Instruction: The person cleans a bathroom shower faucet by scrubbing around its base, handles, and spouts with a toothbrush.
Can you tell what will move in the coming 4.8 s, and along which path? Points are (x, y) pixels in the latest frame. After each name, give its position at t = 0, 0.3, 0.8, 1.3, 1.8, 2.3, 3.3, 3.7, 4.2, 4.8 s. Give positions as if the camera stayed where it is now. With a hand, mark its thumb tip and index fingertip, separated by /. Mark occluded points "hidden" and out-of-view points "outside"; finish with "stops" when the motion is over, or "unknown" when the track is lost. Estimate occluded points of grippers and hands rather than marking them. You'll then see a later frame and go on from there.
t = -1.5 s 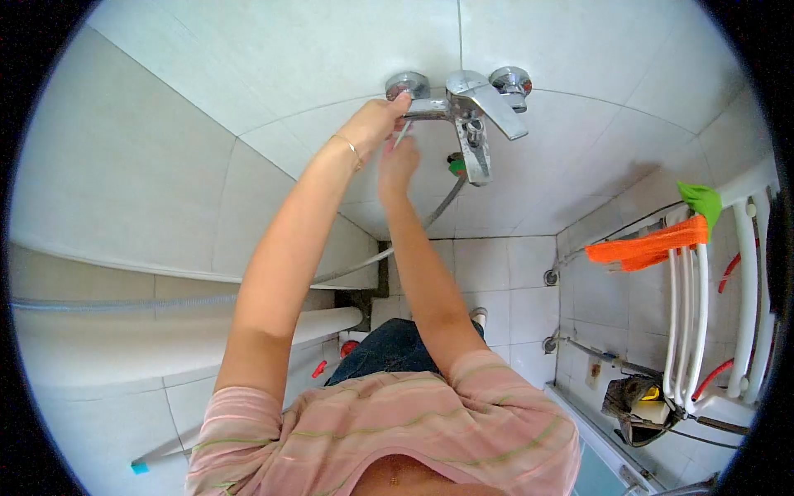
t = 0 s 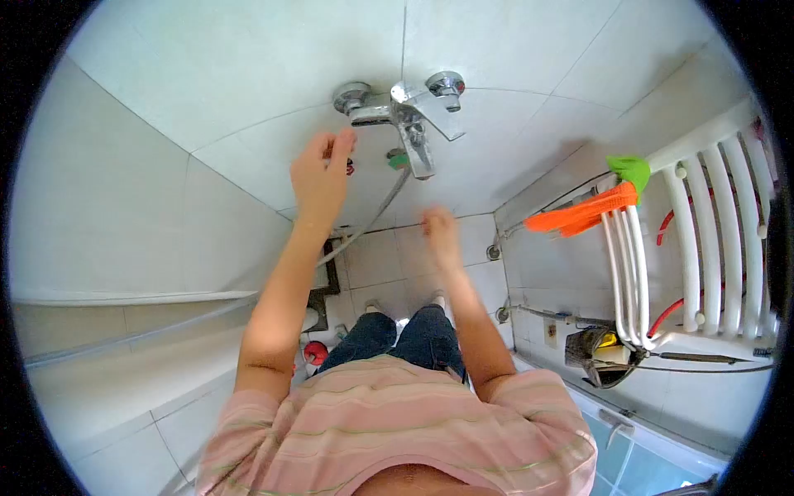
pale green toothbrush: hidden (477, 80) (452, 84) (464, 105) (442, 108) (445, 114) (458, 117) (469, 125) (447, 112) (442, 129)
left hand: (350, 135)/(349, 144) (424, 156)/(416, 152) (462, 106)/(447, 78) (458, 97)/(440, 73) (456, 97)/(437, 77) (452, 102)/(437, 75) (460, 132)/(453, 132) (455, 108)/(464, 111) (449, 120)/(445, 111) (447, 124)/(434, 112)
right hand: (431, 205)/(425, 221) (494, 84)/(498, 96) (471, 87)/(476, 94) (472, 108)/(468, 119) (441, 122)/(435, 129) (450, 124)/(441, 127) (472, 124)/(466, 118) (482, 131)/(481, 129) (459, 121)/(462, 123) (449, 135)/(436, 142)

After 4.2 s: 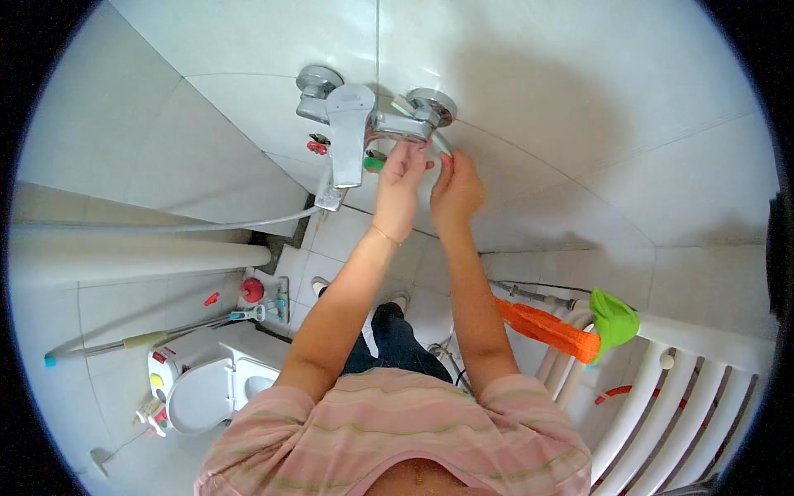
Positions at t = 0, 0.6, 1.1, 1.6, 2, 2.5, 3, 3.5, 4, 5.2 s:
pale green toothbrush: (437, 140) (424, 157) hidden hidden hidden (442, 158) (453, 148) (477, 147) (444, 156) (407, 144)
left hand: (419, 152)/(424, 139) (411, 156)/(408, 134) (410, 146)/(414, 144) (402, 145)/(406, 143) (410, 145)/(412, 143) (433, 161)/(434, 150) (439, 156)/(438, 137) (463, 161)/(462, 135) (456, 168)/(463, 163) (410, 151)/(420, 151)
right hand: (443, 157)/(449, 161) (426, 167)/(412, 168) (414, 161)/(401, 149) (381, 171)/(383, 152) (387, 175)/(395, 152) (449, 174)/(446, 193) (466, 157)/(470, 176) (500, 169)/(497, 186) (456, 185)/(443, 211) (411, 179)/(416, 157)

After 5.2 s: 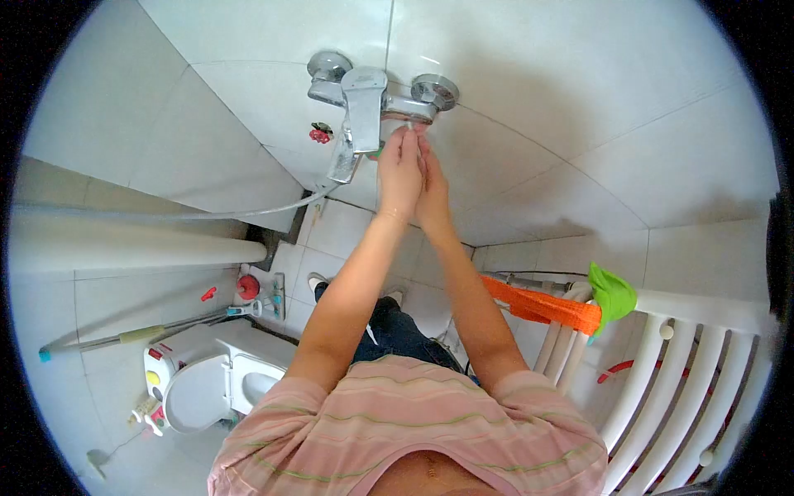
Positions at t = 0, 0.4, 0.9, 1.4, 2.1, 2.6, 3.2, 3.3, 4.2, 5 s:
pale green toothbrush: (411, 128) (413, 132) (466, 147) (416, 79) hidden hidden (432, 63) (439, 54) (415, 50) (406, 65)
left hand: (415, 132)/(423, 134) (415, 144)/(406, 127) (423, 155)/(408, 123) (447, 160)/(430, 126) (428, 198)/(437, 193) (318, 177)/(327, 182) (349, 61)/(365, 49) (355, 62)/(374, 51) (336, 69)/(350, 48) (333, 64)/(345, 43)
right hand: (415, 161)/(419, 141) (412, 143)/(409, 147) (480, 165)/(476, 175) (444, 68)/(456, 72) (431, 43)/(440, 44) (424, 67)/(433, 69) (458, 58)/(474, 63) (459, 45)/(477, 51) (430, 39)/(453, 45) (426, 60)/(447, 64)

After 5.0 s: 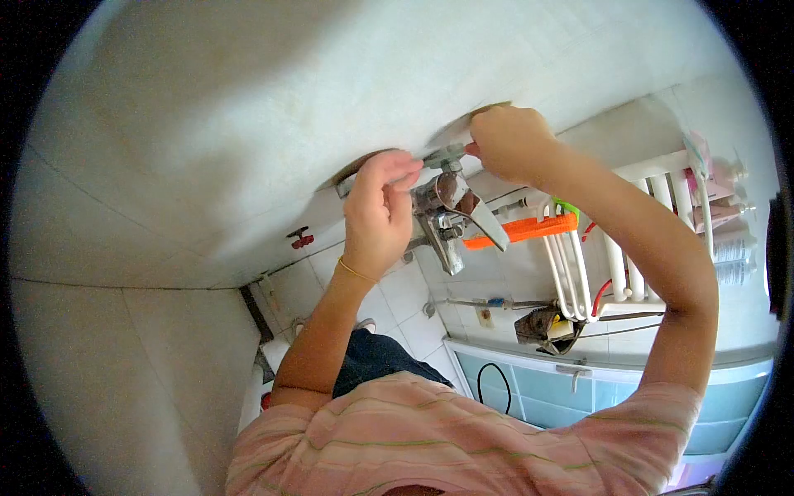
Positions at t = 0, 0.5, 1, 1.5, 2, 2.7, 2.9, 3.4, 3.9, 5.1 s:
pale green toothbrush: (449, 154) (464, 161) (459, 157) (465, 153) (463, 168) (456, 165) (468, 161) (463, 171) (483, 170) (470, 176)
right hand: (479, 151)/(498, 150) (485, 158)/(505, 155) (485, 157)/(506, 157) (485, 154)/(507, 150) (486, 170)/(510, 174) (484, 171)/(501, 176) (495, 169)/(510, 173) (482, 179)/(503, 186) (504, 176)/(519, 187) (489, 183)/(509, 197)

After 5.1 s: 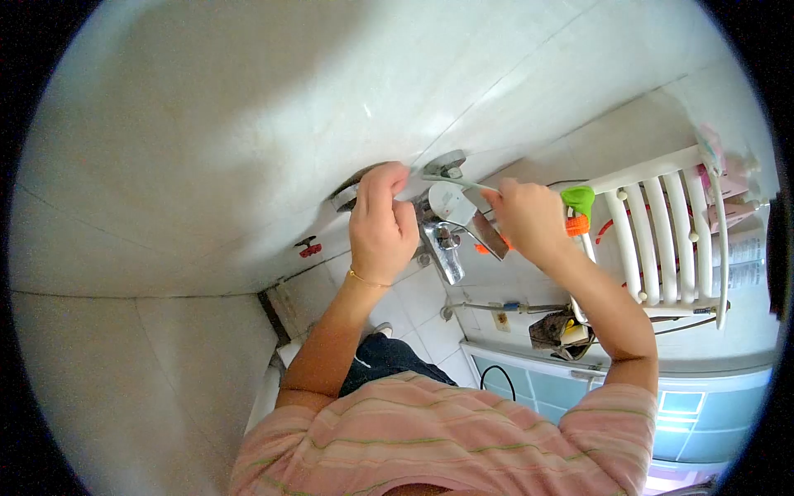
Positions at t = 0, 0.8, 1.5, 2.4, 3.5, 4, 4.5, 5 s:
pale green toothbrush: (469, 184) (474, 183) (464, 174) (426, 182) (454, 183) (441, 213) (451, 208) (469, 197)
left hand: (394, 198)/(401, 170) (399, 199)/(408, 172) (421, 186)/(413, 186) (507, 237)/(484, 208) (496, 240)/(422, 212) (461, 247)/(434, 216) (447, 238)/(425, 210) (444, 238)/(408, 214)
right hand: (488, 190)/(510, 203) (502, 194)/(512, 210) (481, 187)/(478, 203) (443, 203)/(429, 206) (476, 170)/(481, 165) (460, 229)/(439, 229) (466, 223)/(455, 237) (485, 217)/(480, 213)

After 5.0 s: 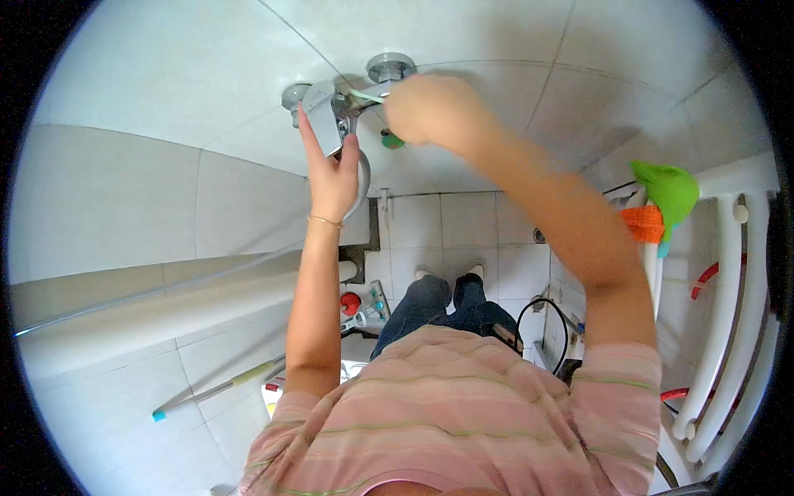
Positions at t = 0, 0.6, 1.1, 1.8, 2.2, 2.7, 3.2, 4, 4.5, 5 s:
pale green toothbrush: (372, 98) (360, 92) (355, 84) (368, 94) (378, 123) (391, 110) (367, 131) (368, 181) (381, 235) (382, 231)
left hand: (353, 141)/(306, 111) (354, 135)/(317, 99) (356, 131)/(321, 91) (356, 126)/(319, 87) (353, 126)/(318, 100) (357, 147)/(315, 126) (352, 164)/(316, 142) (345, 193)/(320, 168) (339, 197)/(339, 170) (345, 201)/(341, 171)
right hand: (404, 125)/(417, 125) (380, 97)/(414, 108) (372, 87)/(414, 92) (389, 104)/(412, 111) (389, 140)/(398, 144) (397, 125)/(399, 138) (376, 136)/(376, 161) (377, 186)/(391, 216) (351, 174)/(354, 198) (355, 173)/(356, 195)

